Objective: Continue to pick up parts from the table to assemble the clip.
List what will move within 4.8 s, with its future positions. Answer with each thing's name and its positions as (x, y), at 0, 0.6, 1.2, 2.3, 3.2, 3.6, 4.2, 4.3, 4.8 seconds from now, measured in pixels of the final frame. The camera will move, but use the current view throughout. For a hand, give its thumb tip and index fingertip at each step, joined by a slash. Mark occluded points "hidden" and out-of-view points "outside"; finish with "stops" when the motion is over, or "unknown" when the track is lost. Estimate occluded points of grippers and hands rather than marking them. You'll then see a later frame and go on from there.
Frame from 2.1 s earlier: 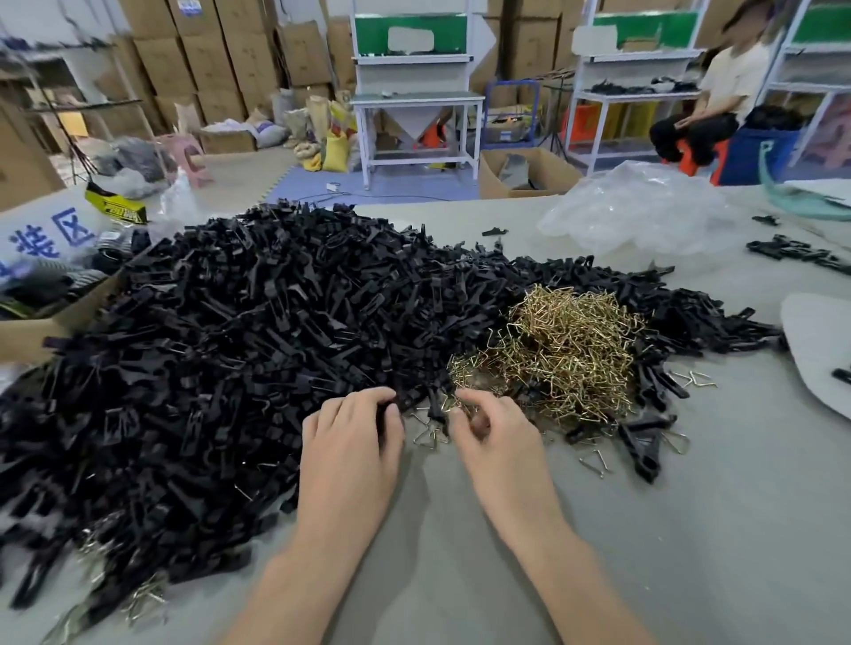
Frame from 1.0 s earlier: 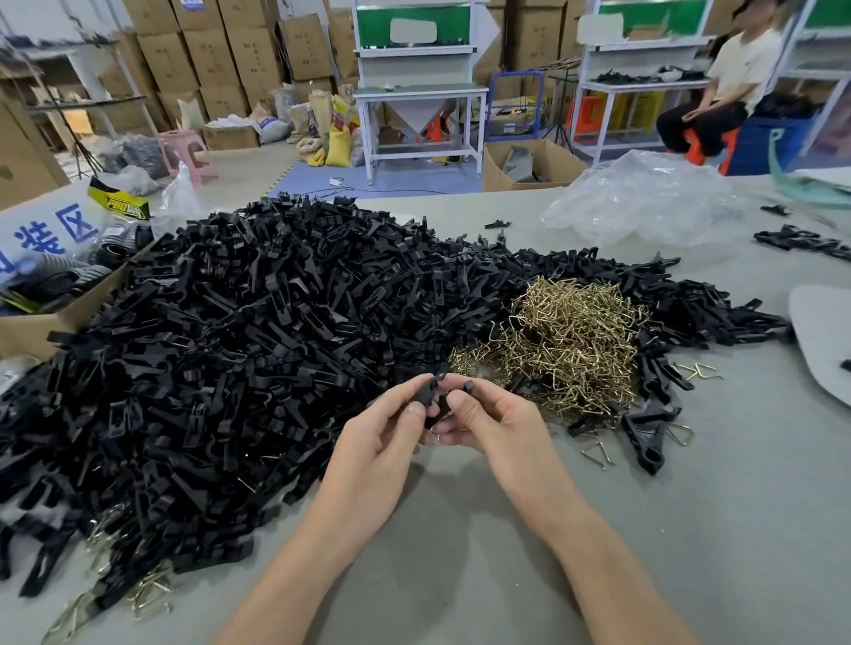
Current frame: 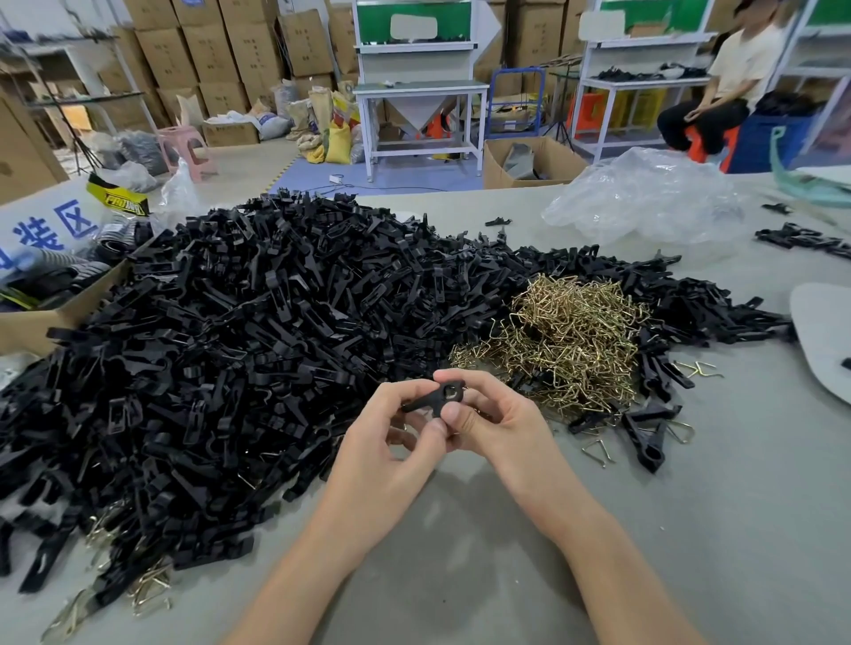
black plastic clip half: (425, 399) (520, 364) (522, 361) (500, 370) (468, 396) (483, 386) (498, 369) (490, 370) (475, 382)
black plastic clip half: (445, 400) (536, 373) (536, 370) (515, 376) (485, 398) (503, 392) (514, 379) (505, 380) (491, 390)
brass wire spring: hidden hidden hidden (433, 398) (444, 410) (460, 411) (471, 397) (491, 395) (479, 403)
left hand: (440, 422)/(443, 391) (468, 432)/(453, 399) (460, 420)/(472, 393) (420, 384)/(439, 381) (455, 386)/(450, 399) (464, 401)/(474, 390) (460, 396)/(473, 387) (484, 401)/(502, 403) (480, 405)/(490, 413)
right hand: (439, 408)/(430, 375) (543, 358)/(520, 345) (551, 357)/(525, 344) (527, 360)/(499, 351) (488, 379)/(460, 377) (505, 369)/(472, 363) (521, 364)/(495, 350) (515, 364)/(485, 349) (502, 373)/(472, 360)

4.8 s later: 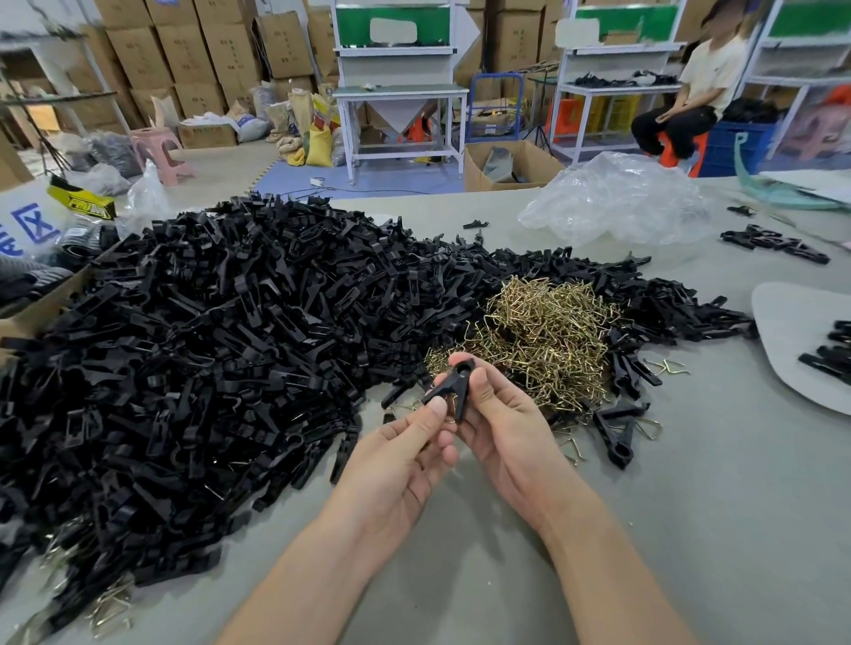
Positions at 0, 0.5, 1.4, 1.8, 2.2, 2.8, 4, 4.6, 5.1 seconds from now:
black plastic clip half: (445, 384) (450, 385) (476, 401) (469, 410) (462, 410) (458, 415) (455, 394) (790, 352) outside
black plastic clip half: (461, 392) (468, 391) (492, 405) (486, 407) (479, 407) (474, 410) (473, 394) (807, 362) outside
brass wire spring: (449, 406) (455, 402) (481, 417) hidden hidden hidden hidden hidden hidden
left hand: (450, 407)/(460, 415) (455, 407)/(467, 416) (471, 426)/(466, 410) (469, 429)/(472, 402) (458, 430)/(466, 405) (461, 432)/(478, 415) (482, 425)/(457, 404) (820, 383)/(758, 345) outside/(838, 327)
right hand: (472, 375)/(443, 362) (473, 371)/(444, 362) (482, 381)/(470, 380) (472, 387)/(463, 391) (469, 389)/(454, 392) (470, 393)/(446, 388) (477, 377)/(454, 360) (800, 348)/(764, 327) outside

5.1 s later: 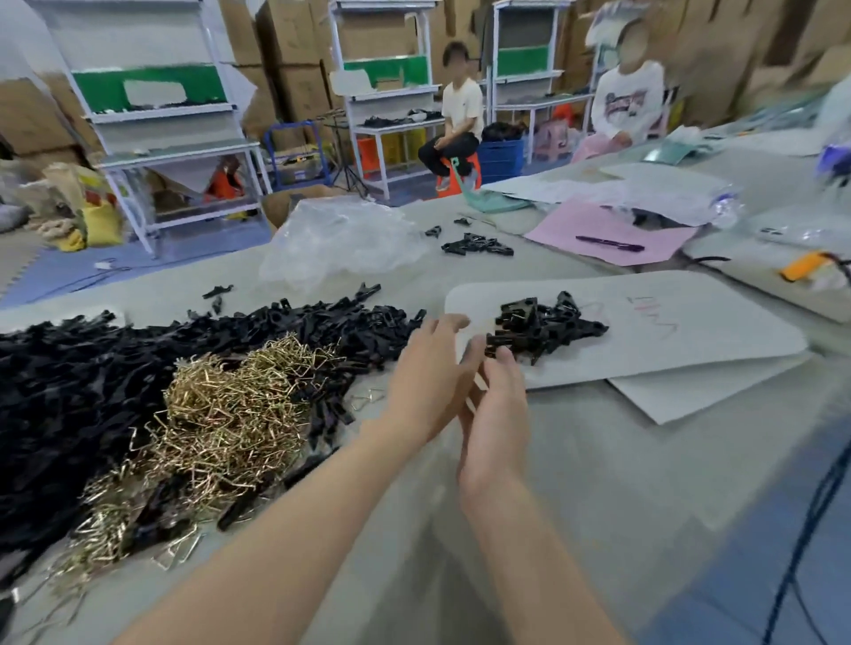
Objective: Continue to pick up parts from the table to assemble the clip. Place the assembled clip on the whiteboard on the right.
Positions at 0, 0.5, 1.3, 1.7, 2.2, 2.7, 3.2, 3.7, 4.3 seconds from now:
black plastic clip half: hidden hidden hidden (17, 565) outside outside outside outside outside
black plastic clip half: hidden hidden hidden hidden hidden (51, 538) (26, 562) (40, 562) (49, 554)
left hand: (480, 336)/(466, 319) outside outside outside/(7, 546) outside outside outside outside outside
right hand: (482, 361)/(493, 337) (83, 523)/(71, 465) (76, 556)/(8, 551) (79, 552)/(16, 548) (26, 545)/outside (62, 523)/(37, 521) (31, 561)/(11, 528) (40, 564)/(25, 534) (48, 557)/(36, 525)

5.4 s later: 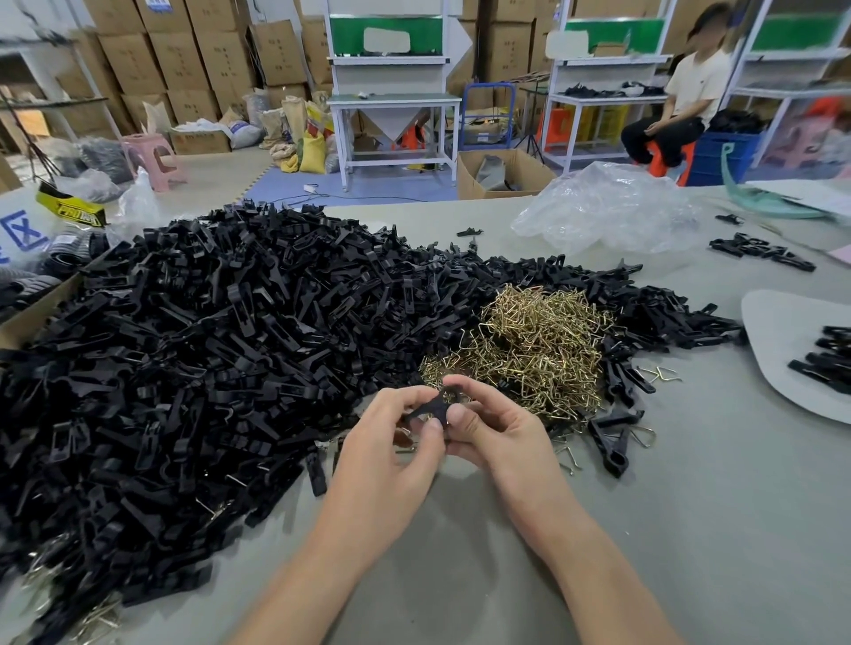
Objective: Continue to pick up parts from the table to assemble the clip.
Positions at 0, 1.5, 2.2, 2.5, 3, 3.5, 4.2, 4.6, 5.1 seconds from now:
black plastic clip half: (428, 407) (448, 403) (463, 382) (450, 387) (447, 390) (434, 400) hidden hidden hidden
black plastic clip half: (444, 411) (463, 412) (475, 398) (461, 403) (455, 406) (444, 413) (460, 445) (441, 451) (453, 460)
brass wire spring: hidden (418, 398) (444, 412) (441, 408) (440, 412) (435, 414) hidden hidden hidden
left hand: (434, 421)/(441, 396) (411, 401)/(420, 387) (436, 405)/(450, 409) (435, 406)/(445, 411) (434, 405)/(446, 412) (433, 409)/(449, 417) (450, 403)/(468, 441) (444, 403)/(457, 441) (451, 413)/(464, 444)
right hand: (443, 409)/(440, 378) (467, 396)/(448, 378) (482, 390)/(472, 364) (475, 390)/(464, 367) (470, 392)/(459, 370) (454, 403)/(444, 381) (427, 435)/(405, 408) (403, 446)/(392, 408) (415, 455)/(399, 436)

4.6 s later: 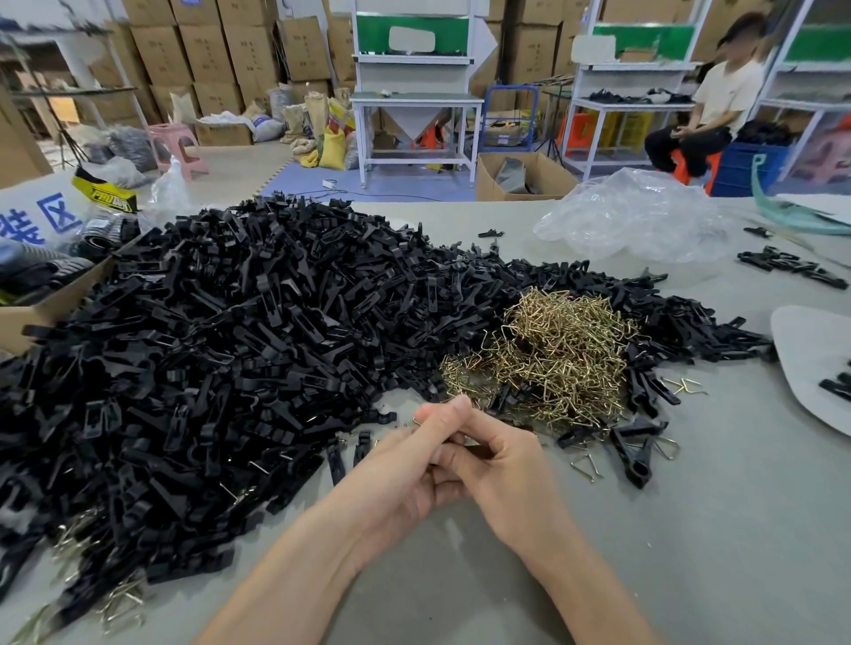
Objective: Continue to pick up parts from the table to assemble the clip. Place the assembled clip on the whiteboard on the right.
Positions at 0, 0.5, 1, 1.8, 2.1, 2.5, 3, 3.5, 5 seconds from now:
black plastic clip half: hidden hidden hidden (478, 397) (477, 404) (502, 403) outside outside hidden
black plastic clip half: (476, 450) (485, 459) (488, 436) (493, 398) (496, 410) (517, 409) outside outside hidden
left hand: (471, 403)/(482, 441) (479, 413)/(486, 445) (471, 422)/(470, 453) (502, 417)/(472, 403) (508, 451)/(470, 419) (512, 445)/(480, 415) outside/(811, 341) (803, 378)/(795, 345) (437, 398)/(416, 392)
right hand: (426, 443)/(418, 404) (438, 453)/(423, 433) (425, 454)/(420, 409) (495, 390)/(471, 380) (497, 396)/(466, 382) (503, 396)/(479, 380) outside/(821, 374) (833, 365)/(797, 349) (488, 404)/(472, 389)

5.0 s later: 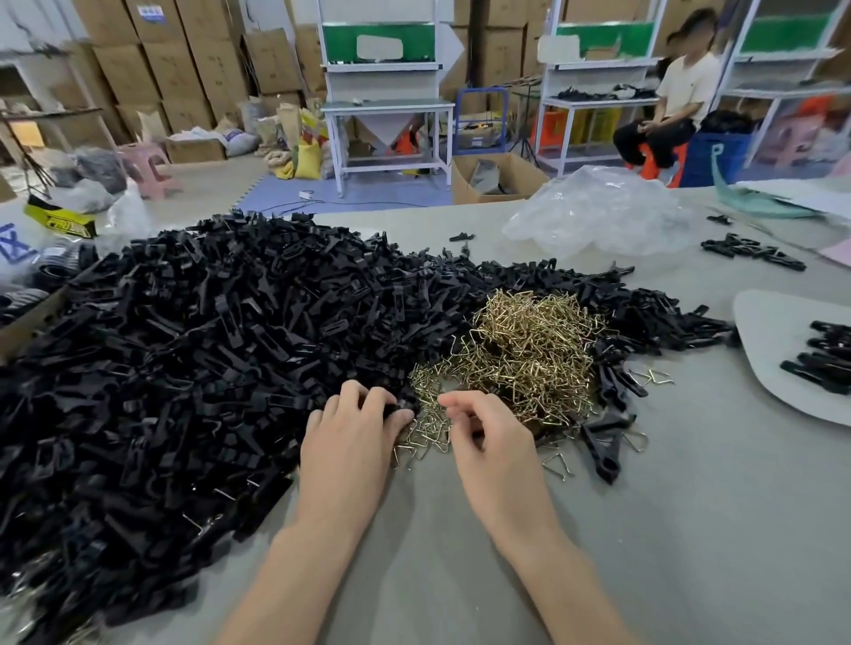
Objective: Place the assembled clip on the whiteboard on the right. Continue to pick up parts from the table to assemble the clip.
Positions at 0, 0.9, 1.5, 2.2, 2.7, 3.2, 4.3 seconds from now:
black plastic clip half: (395, 411) (386, 391) (437, 392) (442, 398) (447, 396) (447, 402) (482, 387)
black plastic clip half: hidden (467, 431) (475, 423) (453, 414) (454, 416) (454, 418) (489, 400)
left hand: (405, 409)/(386, 404) (387, 400)/(385, 372) (417, 402)/(436, 382) (431, 411)/(441, 396) (435, 413)/(447, 395) (437, 415)/(450, 389) (431, 443)/(424, 425)
right hand: (455, 411)/(438, 398) (450, 435)/(463, 418) (485, 383)/(481, 413) (452, 413)/(452, 379) (458, 410)/(456, 377) (460, 409)/(454, 375) (497, 389)/(480, 381)

